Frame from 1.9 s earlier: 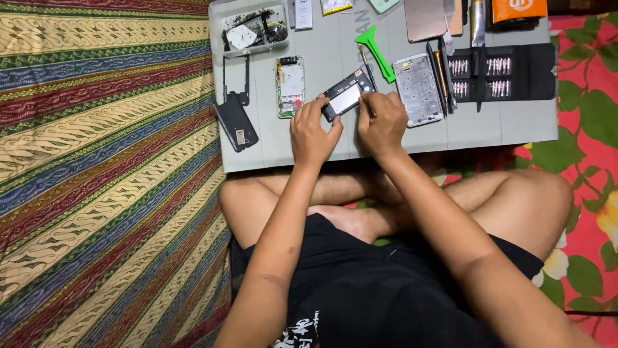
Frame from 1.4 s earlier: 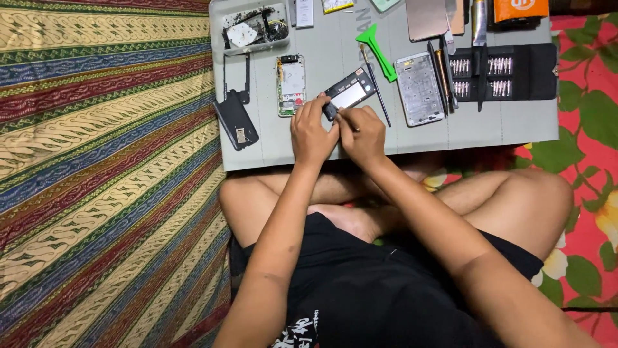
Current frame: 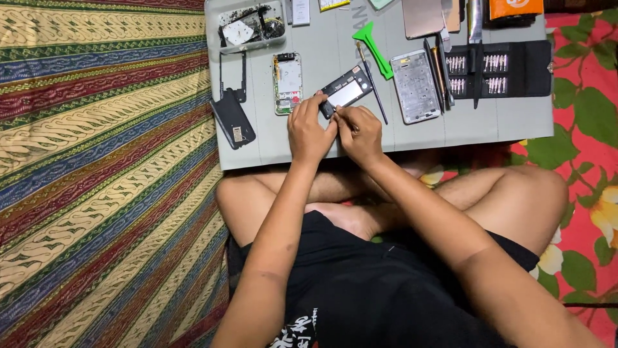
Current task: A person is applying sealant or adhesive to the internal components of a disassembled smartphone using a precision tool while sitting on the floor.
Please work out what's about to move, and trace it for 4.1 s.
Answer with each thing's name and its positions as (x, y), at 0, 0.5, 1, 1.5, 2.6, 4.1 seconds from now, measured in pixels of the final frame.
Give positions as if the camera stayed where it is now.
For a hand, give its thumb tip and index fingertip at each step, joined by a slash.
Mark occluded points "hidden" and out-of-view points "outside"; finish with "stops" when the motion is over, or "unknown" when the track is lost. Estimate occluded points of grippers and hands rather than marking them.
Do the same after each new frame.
thin metal precision tool: (345, 118) (345, 115) (352, 114) (359, 107) (365, 101) (342, 121)
right hand: (336, 112)/(336, 114) (340, 111)/(339, 111) (346, 110)/(346, 112) (354, 102)/(352, 102) (362, 95)/(360, 96) (335, 114)/(338, 116)

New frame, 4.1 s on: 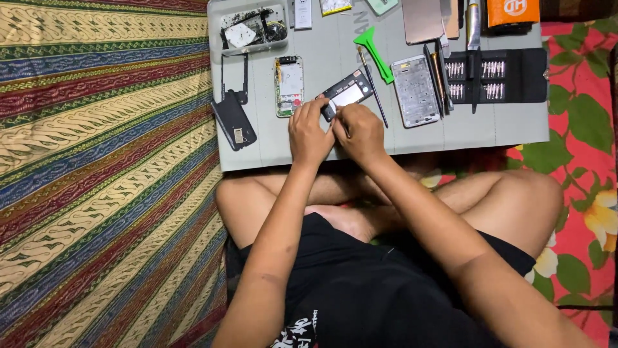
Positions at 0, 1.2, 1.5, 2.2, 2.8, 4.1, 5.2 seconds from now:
thin metal precision tool: (343, 124) (359, 113) (365, 101) (354, 108) (356, 110) (354, 106) (358, 109)
left hand: (335, 121)/(328, 103) (341, 120)/(331, 106) (350, 128)/(341, 112) (346, 127)/(327, 89) (346, 127)/(329, 93) (347, 129)/(330, 94) (353, 127)/(329, 95)
right hand: (336, 117)/(339, 119) (351, 111)/(354, 111) (359, 99)/(359, 98) (349, 106)/(348, 104) (347, 104)/(351, 106) (347, 108)/(352, 109) (352, 112)/(356, 109)

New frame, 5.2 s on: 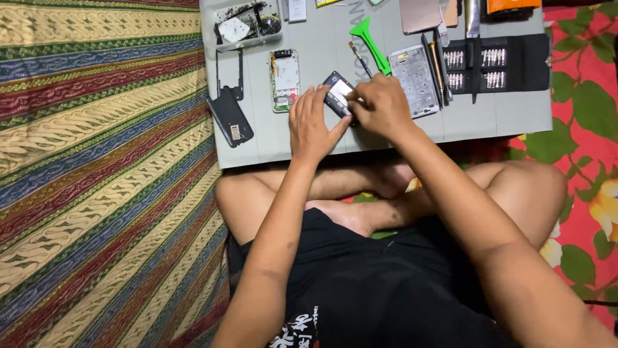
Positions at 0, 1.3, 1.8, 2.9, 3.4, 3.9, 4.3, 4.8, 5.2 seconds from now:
thin metal precision tool: (357, 102) (365, 103) (348, 112) (342, 108) (352, 107) (351, 107) (343, 112) (352, 111) (351, 104)
left hand: (352, 119)/(327, 88) (345, 122)/(325, 99) (342, 122)/(326, 100) (339, 122)/(326, 109) (344, 122)/(327, 107) (346, 122)/(326, 106) (340, 124)/(326, 107) (342, 123)/(325, 107) (343, 120)/(326, 114)
right hand: (351, 104)/(354, 101) (357, 101)/(361, 98) (346, 109)/(345, 111) (344, 106)/(345, 110) (359, 100)/(357, 103) (359, 101)/(355, 103) (344, 112)/(343, 116) (349, 113)/(348, 114) (346, 106)/(344, 103)

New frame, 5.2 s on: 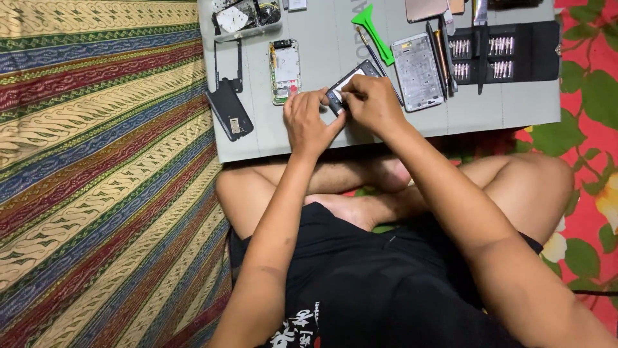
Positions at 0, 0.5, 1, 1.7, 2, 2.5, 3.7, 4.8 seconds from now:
thin metal precision tool: (352, 95) (368, 89) (365, 97) (354, 109) (359, 101) (351, 110) (361, 87) (358, 92)
right hand: (348, 96)/(346, 94) (361, 91)/(360, 84) (357, 96)/(358, 83) (344, 105)/(342, 101) (354, 100)/(349, 94) (346, 106)/(341, 99) (361, 90)/(355, 81) (358, 94)/(352, 88)

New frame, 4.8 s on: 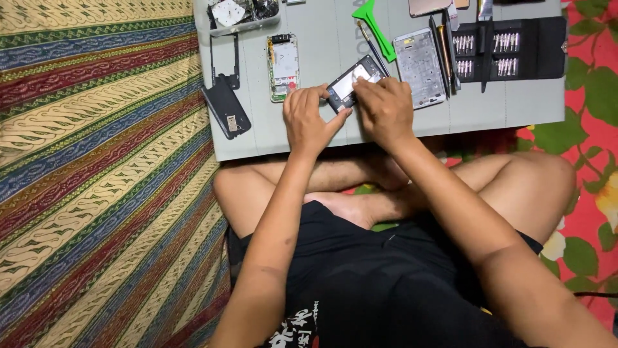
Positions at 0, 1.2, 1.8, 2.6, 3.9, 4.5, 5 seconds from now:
thin metal precision tool: (358, 91) (352, 95) (359, 97) (364, 89) (368, 104) (354, 112) (356, 114)
right hand: (358, 93)/(352, 87) (353, 97)/(347, 89) (358, 94)/(352, 86) (366, 93)/(359, 86) (367, 105)/(360, 97) (348, 106)/(340, 99) (348, 109)/(340, 99)

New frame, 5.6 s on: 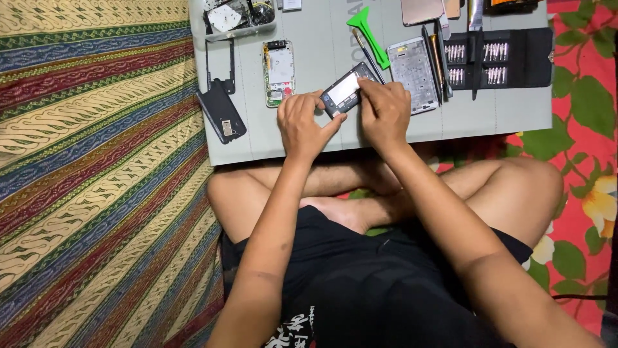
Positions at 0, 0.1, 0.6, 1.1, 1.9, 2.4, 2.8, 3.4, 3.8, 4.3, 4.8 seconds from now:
thin metal precision tool: (368, 99) (366, 101) (363, 115) (356, 127) (356, 126) (356, 127) (356, 125) (363, 113) (362, 116) (358, 109) (361, 96)
left hand: (342, 114)/(322, 110) (342, 114)/(322, 109) (338, 106)/(322, 85) (333, 104)/(329, 97) (327, 100)/(323, 101) (328, 102)/(326, 100) (333, 106)/(329, 98) (346, 114)/(321, 88) (345, 113)/(322, 89) (343, 114)/(321, 91) (343, 114)/(323, 97)
right hand: (364, 91)/(356, 83) (362, 93)/(355, 83) (350, 106)/(348, 93) (343, 120)/(338, 111) (345, 117)/(338, 108) (344, 117)/(339, 108) (345, 114)/(341, 105) (352, 111)/(352, 92) (348, 110)/(350, 92) (345, 102)/(348, 99) (352, 92)/(353, 91)

